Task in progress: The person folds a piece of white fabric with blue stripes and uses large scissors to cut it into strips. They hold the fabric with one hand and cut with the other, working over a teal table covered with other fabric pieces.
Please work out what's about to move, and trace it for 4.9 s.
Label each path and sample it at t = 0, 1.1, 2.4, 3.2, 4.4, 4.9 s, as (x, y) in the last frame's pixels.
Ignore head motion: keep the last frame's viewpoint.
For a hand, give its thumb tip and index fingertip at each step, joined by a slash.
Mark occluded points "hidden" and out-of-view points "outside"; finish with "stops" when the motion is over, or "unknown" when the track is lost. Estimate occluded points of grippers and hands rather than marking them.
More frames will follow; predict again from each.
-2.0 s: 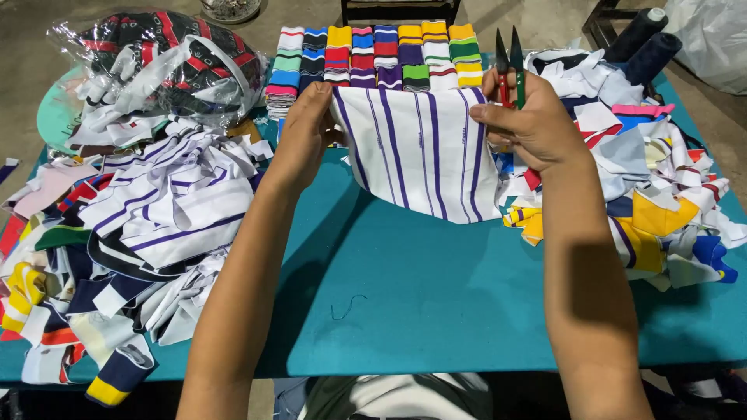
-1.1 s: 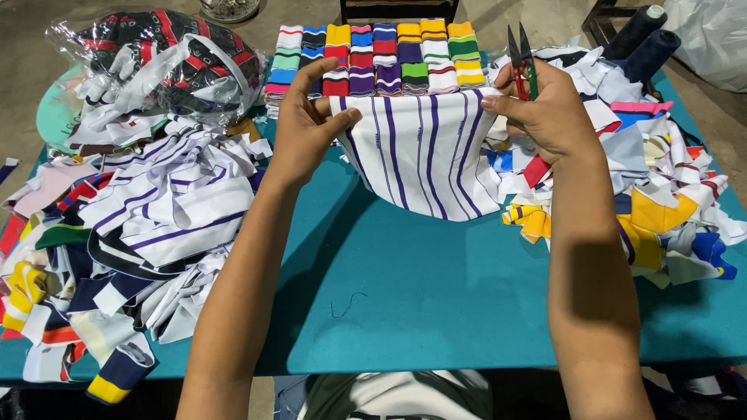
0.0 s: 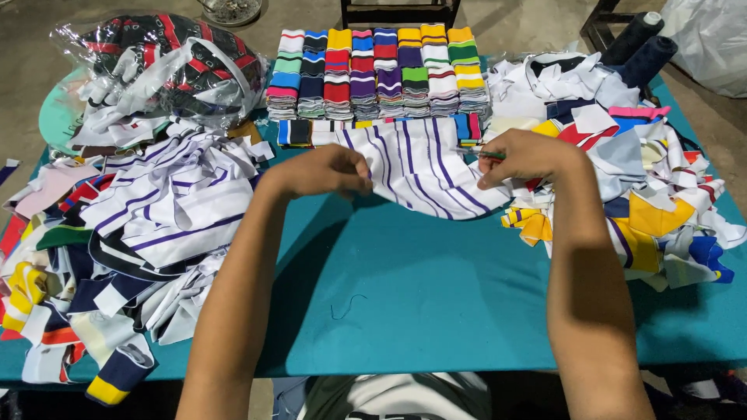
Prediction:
white fabric piece with blue-purple stripes: (418, 167) (411, 183) (393, 165) (390, 160) stops
red and green thread snips: (493, 154) (467, 172) (439, 138) hidden (406, 183) (409, 182)
left hand: (373, 182)/(374, 185) (382, 204)/(367, 205) (383, 155)/(376, 164) (386, 157)/(379, 156) (398, 163)/(386, 153) (392, 164)/(382, 153)
right hand: (481, 189)/(487, 183) (461, 200)/(469, 192) (433, 147)/(433, 135) (429, 142)/(423, 164) (414, 174)/(397, 201) (416, 173)/(402, 204)

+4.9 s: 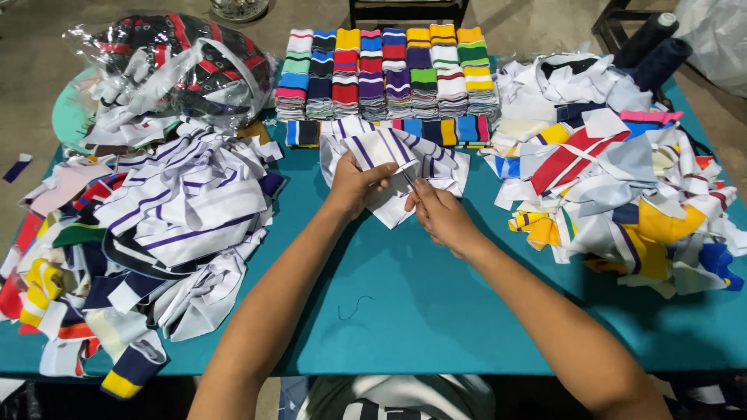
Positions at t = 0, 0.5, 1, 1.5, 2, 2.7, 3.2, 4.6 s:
left hand: (396, 169)/(387, 158) (405, 176)/(401, 168) (403, 173)/(401, 166) (403, 172)/(400, 160) (399, 168)/(346, 126) (411, 169)/(410, 143) (412, 171)/(406, 138) (414, 169)/(408, 135)

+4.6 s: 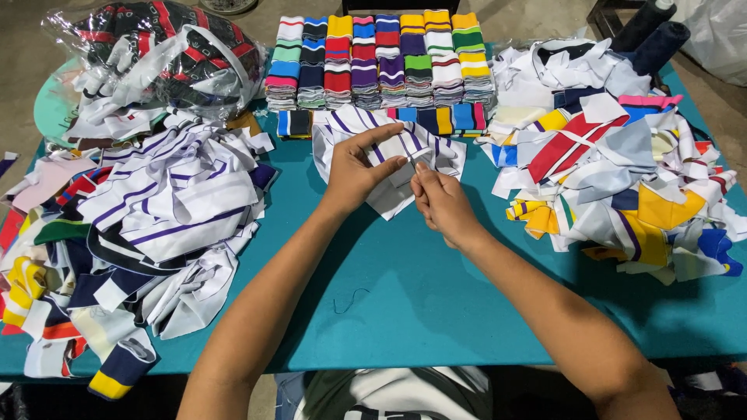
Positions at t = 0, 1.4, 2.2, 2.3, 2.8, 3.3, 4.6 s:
left hand: (409, 157)/(403, 121) (413, 167)/(410, 130) (415, 169)/(409, 123) (418, 171)/(412, 125) (417, 172)/(410, 122) (422, 178)/(415, 124) (423, 183)/(414, 121)

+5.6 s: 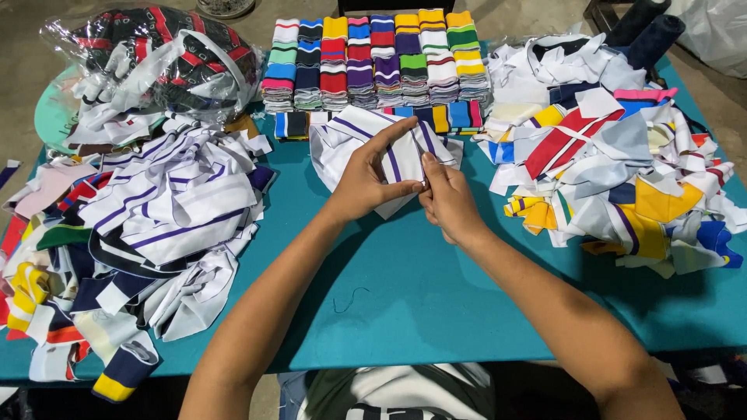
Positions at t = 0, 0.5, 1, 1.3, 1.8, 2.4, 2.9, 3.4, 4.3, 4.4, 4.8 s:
red and green thread snips: hidden hidden hidden (452, 139) (465, 152) (463, 121) (447, 134) (442, 158) (411, 199) (409, 198) (410, 192)
left hand: (423, 189)/(413, 119) (424, 198)/(420, 124) (409, 183)/(397, 110) (426, 191)/(433, 131) (374, 167)/(374, 119) (354, 143)/(358, 109) (367, 167)/(367, 143) (382, 173)/(389, 149) (381, 170)/(363, 125) (380, 171)/(362, 125) (382, 179)/(362, 131)
right hand: (426, 150)/(416, 186) (431, 150)/(422, 187) (424, 173)/(440, 195) (422, 166)/(433, 145) (452, 152)/(445, 138) (451, 137)/(445, 122) (451, 153)/(451, 130) (433, 157)/(431, 143) (410, 172)/(404, 210) (407, 175)/(400, 212) (413, 169)/(401, 200)

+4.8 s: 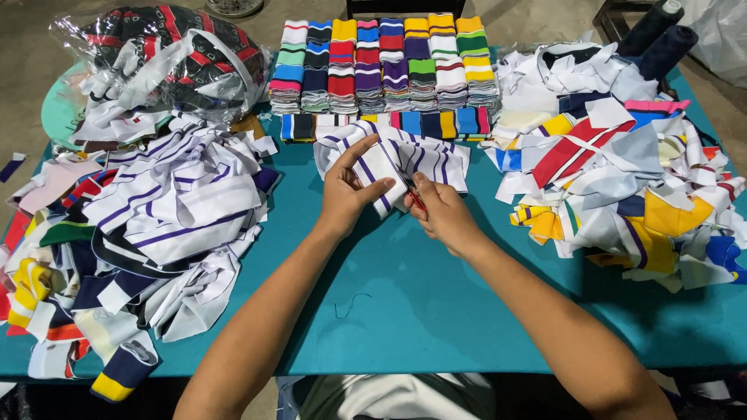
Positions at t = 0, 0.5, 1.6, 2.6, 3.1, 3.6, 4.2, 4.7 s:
red and green thread snips: (416, 197) (410, 190) (410, 187) (411, 186) (412, 183) (411, 179) stops
left hand: (388, 184)/(369, 135) (390, 186)/(371, 136) (391, 187)/(372, 134) (397, 190)/(379, 132) (402, 192)/(384, 134) (406, 196)/(387, 138) (405, 195)/(386, 135) (410, 202)/(395, 139)
right hand: (419, 175)/(406, 205) (414, 173)/(405, 203) (412, 173)/(407, 204) (414, 170)/(412, 206) (415, 169)/(413, 206) (416, 169)/(415, 206) (415, 169)/(419, 205) (417, 169)/(421, 204)

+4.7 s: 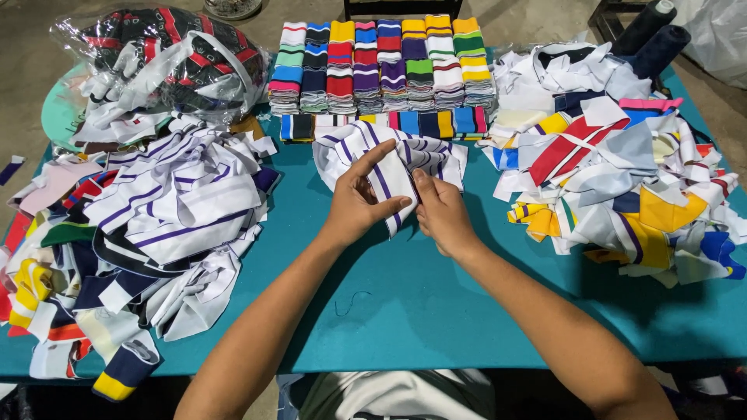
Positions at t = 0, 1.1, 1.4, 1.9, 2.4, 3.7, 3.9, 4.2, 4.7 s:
red and green thread snips: (412, 176) (412, 175) (411, 174) (411, 173) (413, 172) (494, 123) (548, 107) (580, 116) (571, 142)
large black-handled scissors: hidden hidden hidden hidden hidden (703, 132) (703, 132) (703, 132) (690, 121)
left hand: (409, 201)/(393, 140) (411, 202)/(393, 140) (412, 203)/(392, 138) (413, 203)/(395, 139) (411, 204)/(395, 140) (380, 179)/(381, 157) (382, 179)/(385, 158) (377, 181)/(380, 161) (384, 177)/(383, 163)
right hand: (415, 169)/(420, 203) (416, 166)/(422, 201) (414, 166)/(421, 201) (414, 166)/(422, 200) (416, 164)/(421, 199) (494, 134)/(502, 126) (542, 127)/(560, 112) (581, 133)/(605, 122) (662, 85)/(679, 90)

